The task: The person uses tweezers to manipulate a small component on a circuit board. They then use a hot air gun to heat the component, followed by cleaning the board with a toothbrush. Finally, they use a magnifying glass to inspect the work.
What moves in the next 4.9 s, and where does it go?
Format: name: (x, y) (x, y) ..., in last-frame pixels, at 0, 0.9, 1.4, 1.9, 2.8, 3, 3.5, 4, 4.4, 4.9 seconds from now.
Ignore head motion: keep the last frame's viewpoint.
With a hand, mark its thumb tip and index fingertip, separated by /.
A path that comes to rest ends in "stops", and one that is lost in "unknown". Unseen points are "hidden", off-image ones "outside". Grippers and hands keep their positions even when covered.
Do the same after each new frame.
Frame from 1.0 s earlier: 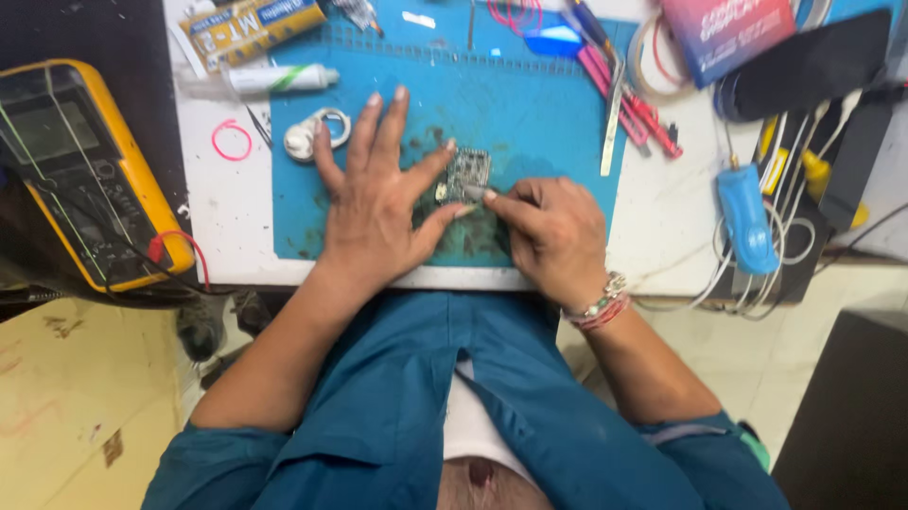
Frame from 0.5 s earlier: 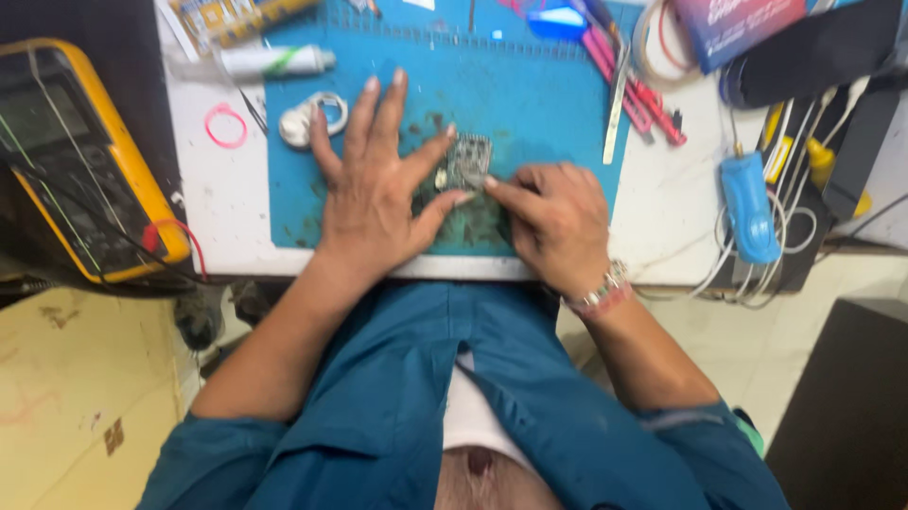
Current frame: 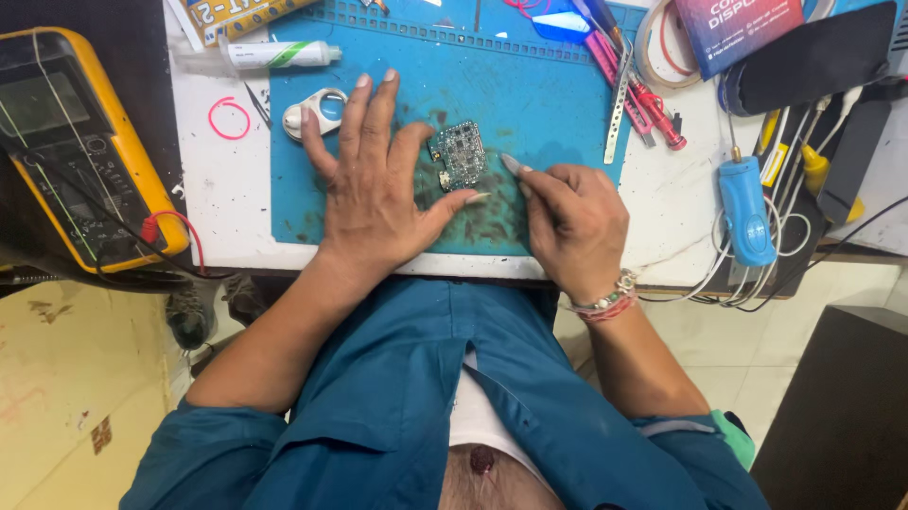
white and grey toothbrush: (516, 167) (474, 170) (472, 173) (467, 161) (468, 173) (468, 163) (460, 138) (460, 143) (467, 165) (459, 138)
right hand: (534, 197)/(530, 182) (486, 186)/(472, 154) (486, 193)/(468, 160) (482, 200)/(468, 170) (483, 189)/(467, 156) (477, 190)/(462, 156) (477, 199)/(463, 169) (479, 194)/(465, 167) (482, 195)/(470, 168) (477, 196)/(461, 163)

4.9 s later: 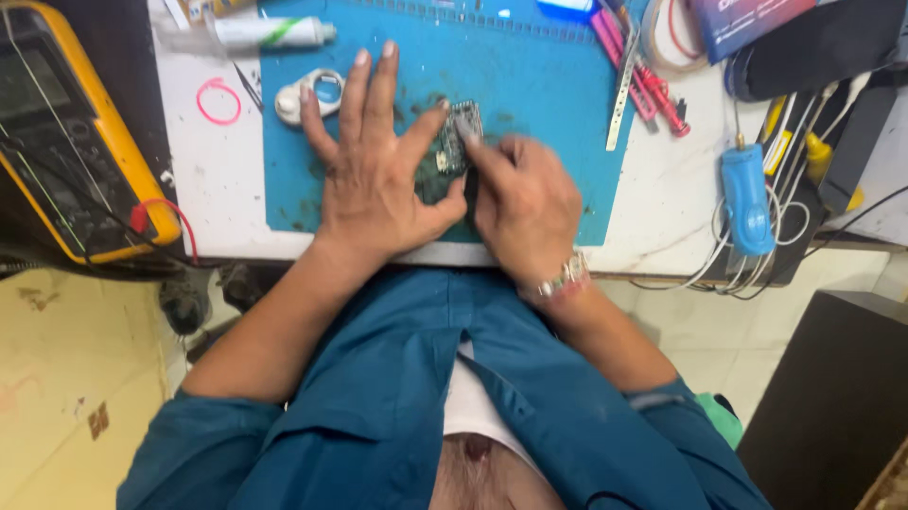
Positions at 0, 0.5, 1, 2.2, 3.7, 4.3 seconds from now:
white and grey toothbrush: (467, 132) (465, 126) (568, 115) (603, 139) stops
pink-handled precision tool: (624, 68) (624, 68) (624, 68) (624, 68) (536, 180) (535, 180)
left hand: (463, 200)/(446, 127) (465, 194)/(444, 120) (455, 186)/(439, 119) stops
right hand: (483, 191)/(468, 158) (488, 172)/(464, 138) (588, 146)/(583, 126) (635, 120)/(643, 110) (499, 160)/(504, 148) (493, 160)/(501, 153)

